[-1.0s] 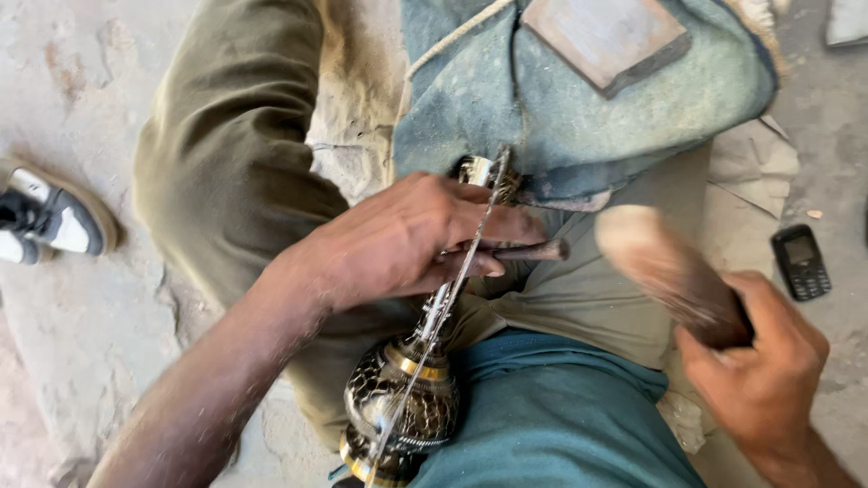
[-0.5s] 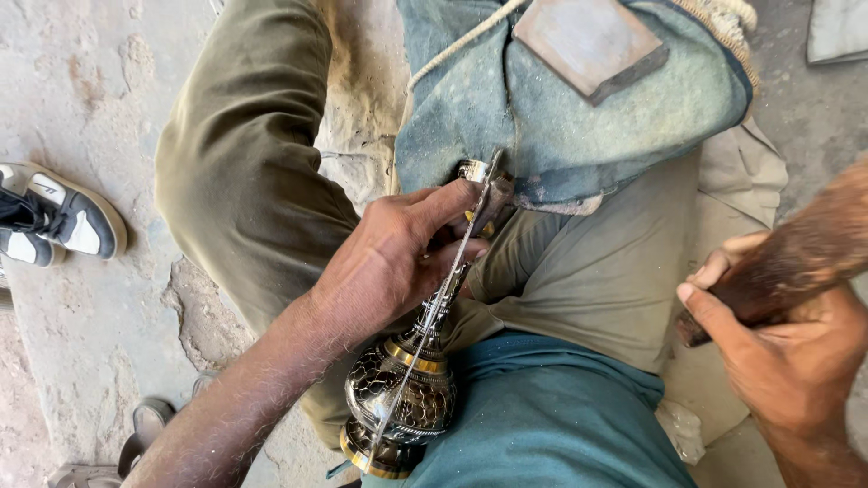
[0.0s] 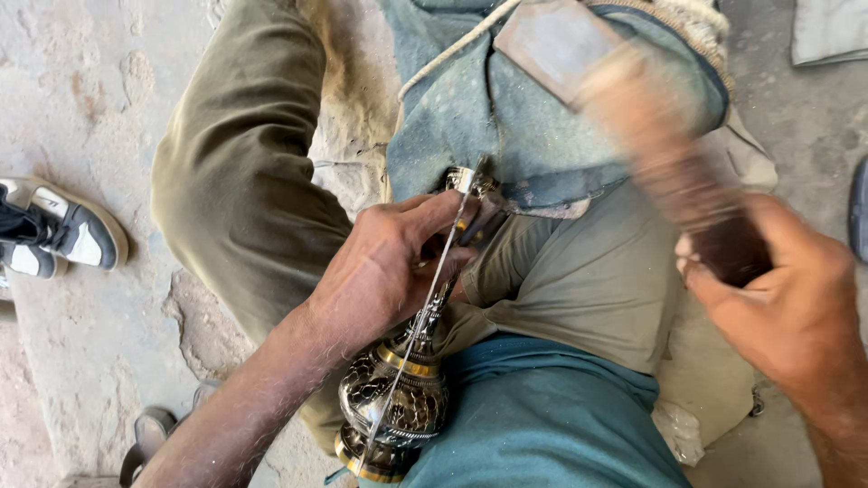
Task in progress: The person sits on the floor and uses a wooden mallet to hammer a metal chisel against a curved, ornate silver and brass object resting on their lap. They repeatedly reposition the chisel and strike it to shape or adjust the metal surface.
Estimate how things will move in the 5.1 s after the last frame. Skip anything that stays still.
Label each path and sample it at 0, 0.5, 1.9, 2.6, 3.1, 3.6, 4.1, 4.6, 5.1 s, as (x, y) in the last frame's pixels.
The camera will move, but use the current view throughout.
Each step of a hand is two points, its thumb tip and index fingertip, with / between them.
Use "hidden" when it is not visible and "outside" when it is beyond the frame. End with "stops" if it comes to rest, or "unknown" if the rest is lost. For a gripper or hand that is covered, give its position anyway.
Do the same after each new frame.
wooden mallet stick: (678, 176) (695, 214) (640, 248) (615, 265) (629, 247) (679, 225) (743, 227) (672, 224) (755, 261)
metal chisel: (475, 225) (453, 236) (469, 251) (468, 253) (474, 252) (476, 255) (475, 255) (466, 236) (468, 238)
left hand: (470, 261)/(477, 215) (464, 273)/(455, 237) (464, 282)/(473, 235) (471, 282)/(479, 229) (470, 284)/(483, 235) (469, 285)/(483, 237) (471, 286)/(488, 237) (459, 267)/(462, 230) (466, 272)/(466, 236)
right hand: (701, 269)/(704, 215) (674, 305)/(695, 268) (681, 308)/(685, 260) (666, 303)/(681, 262) (668, 301)/(681, 257) (669, 290)/(681, 263) (662, 300)/(685, 273) (693, 291)/(707, 267) (697, 260)/(712, 235)

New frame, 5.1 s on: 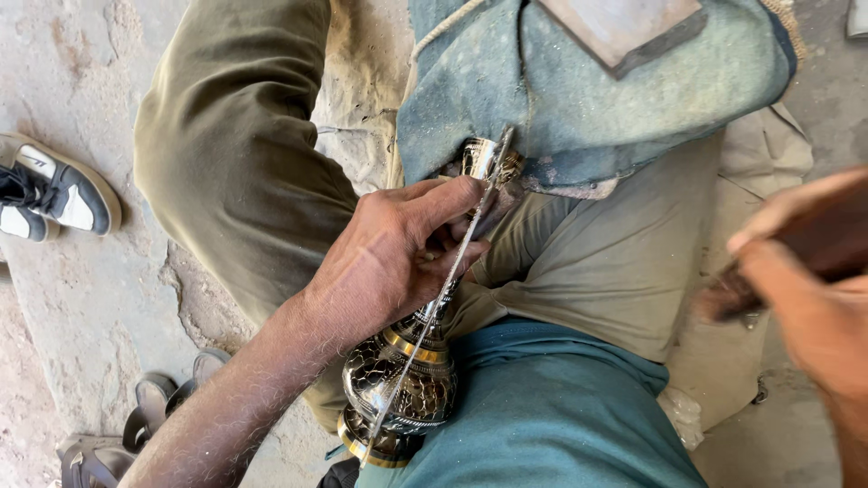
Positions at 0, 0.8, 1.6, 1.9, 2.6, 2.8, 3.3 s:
wooden mallet stick: (800, 251) (785, 175) (789, 265) (779, 217) (774, 320) stops
metal chisel: (488, 216) (489, 209) (491, 216) (424, 211) (425, 333) (479, 351) (509, 355)
ornate silver and brass vase: (419, 333) (418, 334) (418, 338) (419, 328) (434, 313) (430, 307) (434, 293)
left hand: (484, 252)/(487, 213) (483, 242)/(492, 189) (483, 249)/(495, 204) (445, 248)/(437, 203) (430, 353)/(433, 335) (454, 377)/(460, 344) (477, 369)/(492, 325)
right hand: (733, 246)/(753, 220) (706, 279)/(761, 202) (729, 236)/(751, 234) (690, 304)/(719, 271) (684, 300)/(711, 300) (695, 298)/(722, 298) (678, 304)/(701, 302)

